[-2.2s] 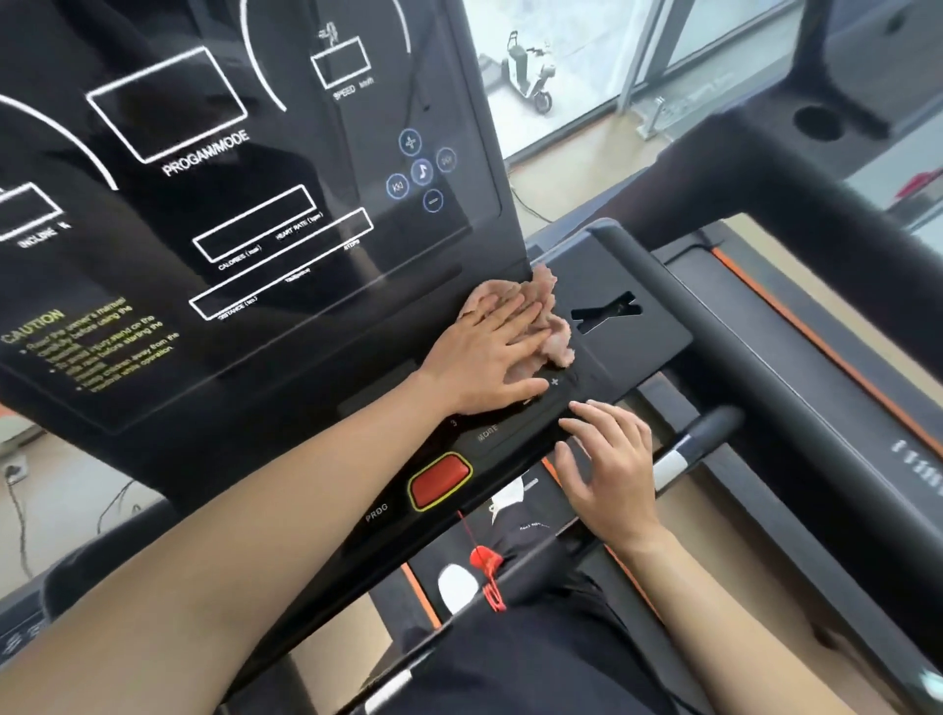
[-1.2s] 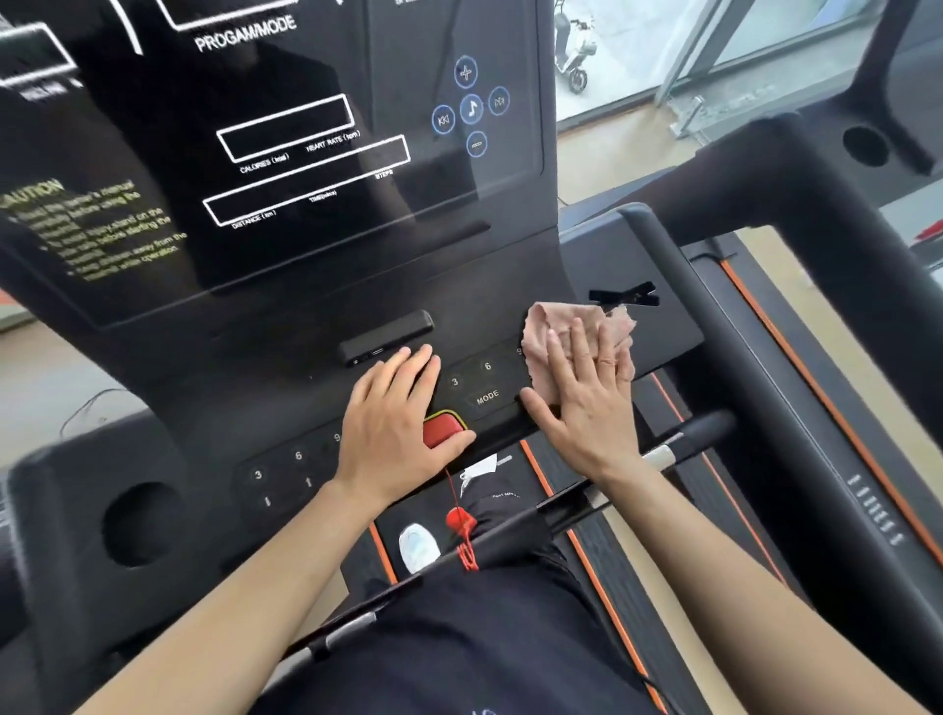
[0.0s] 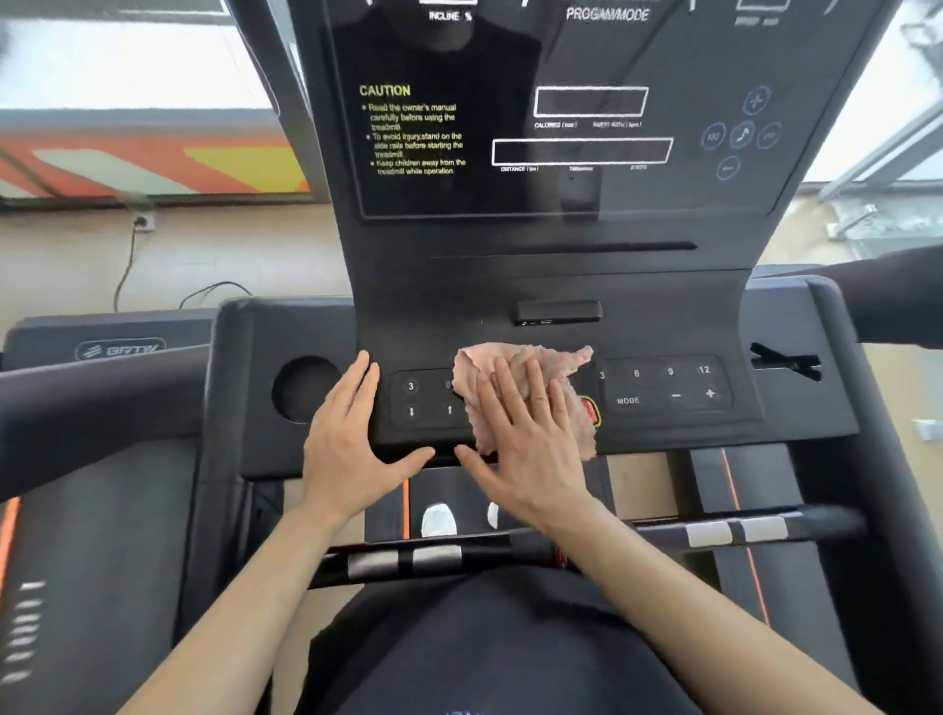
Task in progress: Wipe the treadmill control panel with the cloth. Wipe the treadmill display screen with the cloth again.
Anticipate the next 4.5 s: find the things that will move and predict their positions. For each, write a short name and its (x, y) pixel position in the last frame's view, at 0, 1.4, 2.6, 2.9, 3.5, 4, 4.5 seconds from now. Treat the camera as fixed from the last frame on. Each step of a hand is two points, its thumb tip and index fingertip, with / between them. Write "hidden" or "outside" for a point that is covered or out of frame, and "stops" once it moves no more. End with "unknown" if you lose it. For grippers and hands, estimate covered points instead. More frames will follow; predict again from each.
pink cleaning cloth: (523, 389) (451, 647) outside outside outside outside outside
left hand: (428, 448)/(374, 365) (400, 643)/(405, 627) outside outside outside outside outside
right hand: (462, 445)/(487, 373) (434, 616)/(431, 624) outside outside outside outside outside

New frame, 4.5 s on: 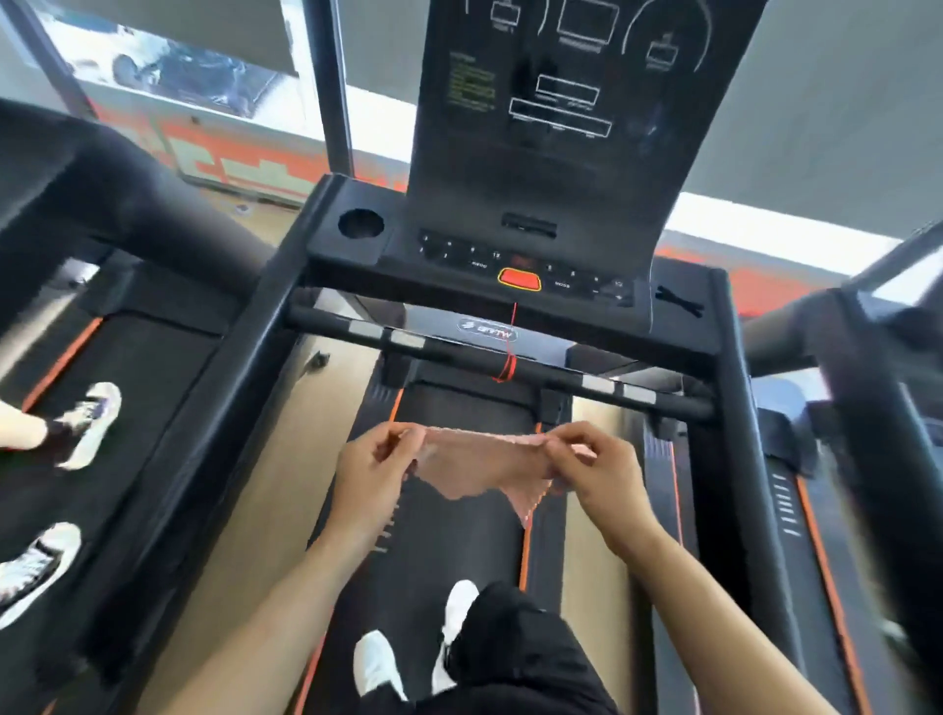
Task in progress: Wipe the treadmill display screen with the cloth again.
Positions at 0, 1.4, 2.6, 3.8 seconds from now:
pink cleaning cloth: (483, 464) (454, 117) (512, 57) (563, 99)
left hand: (415, 431)/(425, 435) (405, 120)/(410, 121) (434, 150)/(415, 132) (436, 157)/(415, 134)
right hand: (554, 447)/(546, 450) (439, 142)/(425, 101) (490, 95)/(506, 30) (534, 120)/(569, 65)

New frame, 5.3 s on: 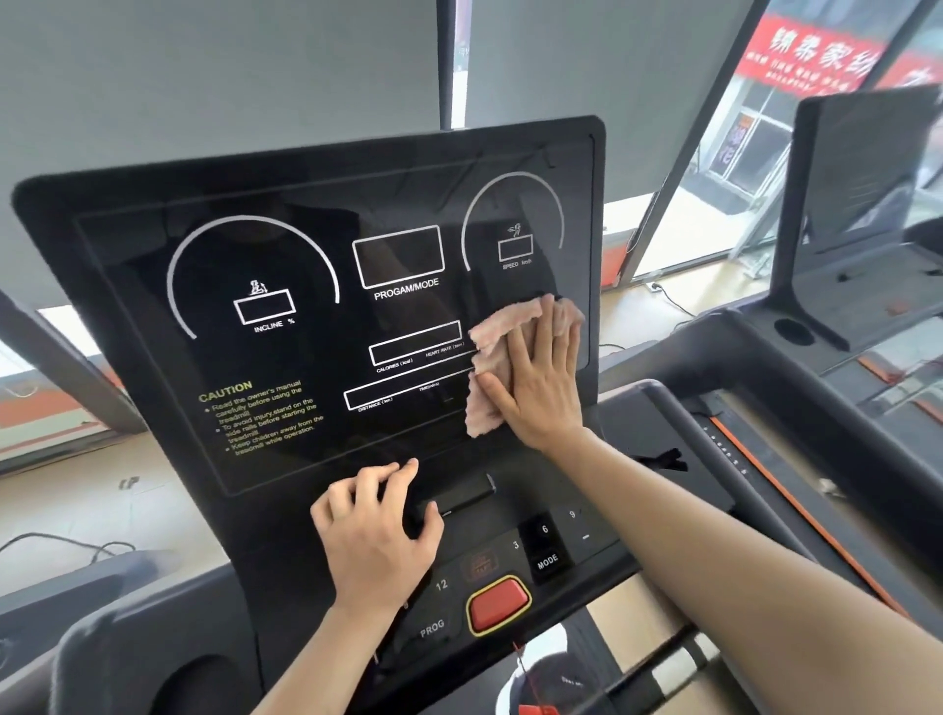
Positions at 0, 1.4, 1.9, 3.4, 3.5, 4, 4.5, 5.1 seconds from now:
pink cleaning cloth: (516, 351) (584, 407) (597, 413) (354, 505) (335, 517) (360, 552) (476, 494) (618, 451)
left hand: (423, 503)/(405, 467) (547, 472)/(560, 434) (585, 448)/(613, 410) (324, 558)/(336, 504) (307, 579)/(312, 521) (379, 643)/(371, 573) (487, 568)/(481, 503) (627, 514)/(620, 452)
right hand: (483, 369)/(511, 309) (607, 418)/(584, 389) (612, 478)/(611, 450) (584, 496)/(598, 466) (573, 501)/(589, 470) (560, 547)/(565, 504) (593, 552)/(589, 519) (611, 575)/(613, 526)

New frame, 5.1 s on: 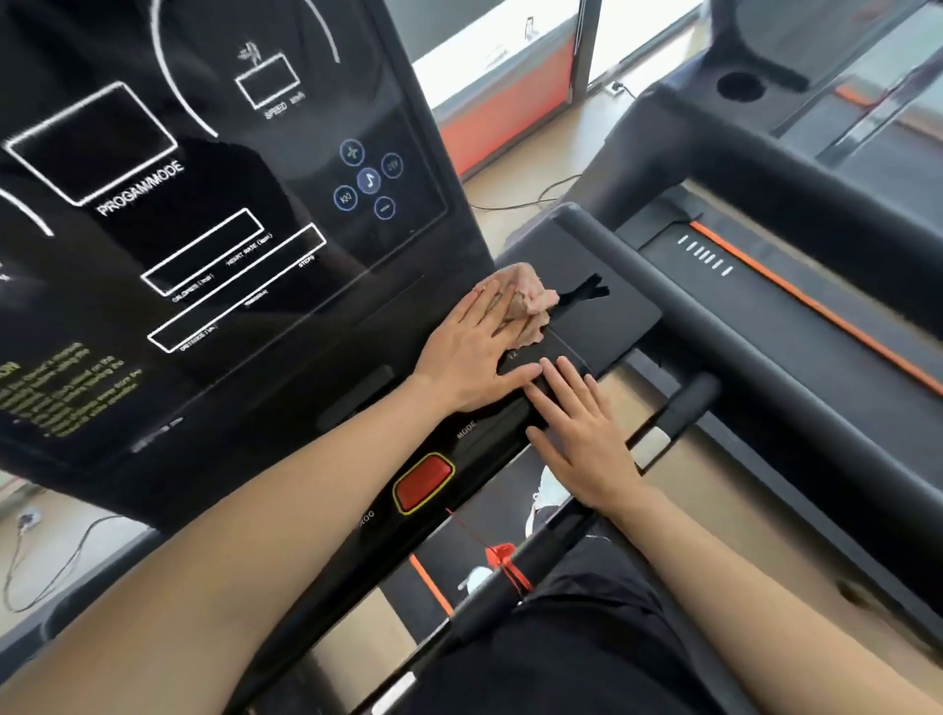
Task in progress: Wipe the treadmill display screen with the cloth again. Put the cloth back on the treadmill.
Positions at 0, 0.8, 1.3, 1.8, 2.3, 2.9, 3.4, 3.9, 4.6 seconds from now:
pink cleaning cloth: (519, 299) (516, 311) (519, 347) (463, 407) (375, 468) (269, 597) (352, 494) (482, 656) outside
left hand: (537, 361)/(525, 298) (422, 479)/(376, 438) (418, 502)/(360, 457) (337, 571)/(259, 528) (329, 594)/(230, 567) (249, 700)/(203, 659) (294, 667)/(249, 631) (409, 685)/(394, 625) outside
right hand: (531, 424)/(529, 376) (507, 364)/(494, 316) (498, 419)/(488, 363) (453, 492)/(434, 429) (382, 561)/(353, 497) (309, 629)/(266, 641) (365, 538)/(345, 514) (501, 647)/(475, 670) outside

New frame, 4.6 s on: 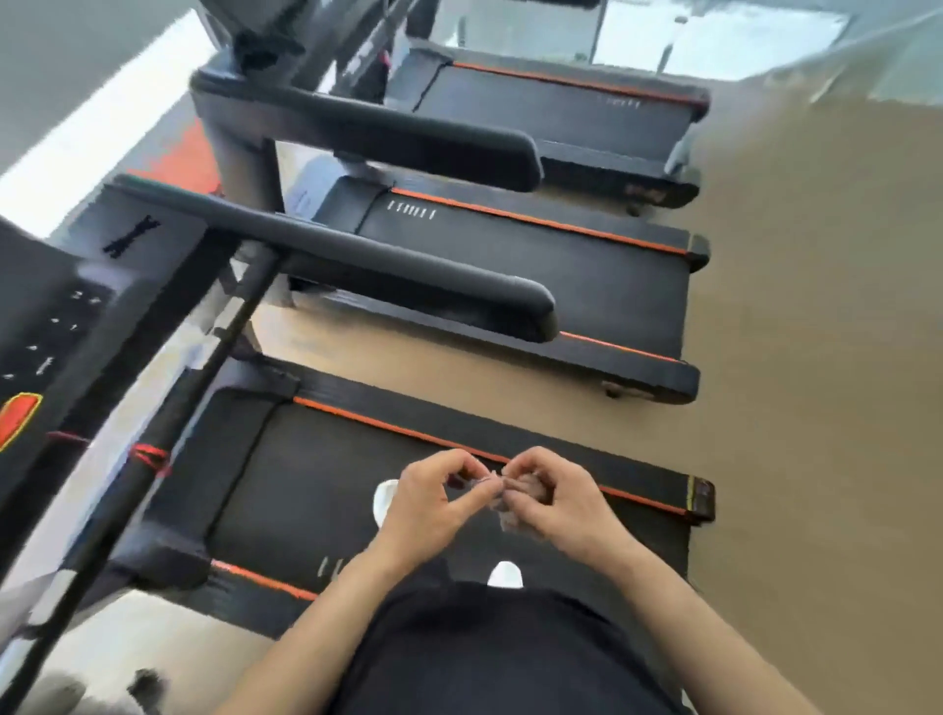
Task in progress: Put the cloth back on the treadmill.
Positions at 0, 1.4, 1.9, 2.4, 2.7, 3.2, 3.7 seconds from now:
pink cleaning cloth: (513, 501) outside outside outside outside (887, 121) (777, 65)
left hand: (501, 482)/(488, 486) outside outside outside (933, 201)/(938, 197) (863, 124)/(867, 121) (762, 77)/(764, 75)
right hand: (505, 490)/(512, 482) outside outside outside outside (909, 117)/(915, 114) (794, 55)/(795, 58)

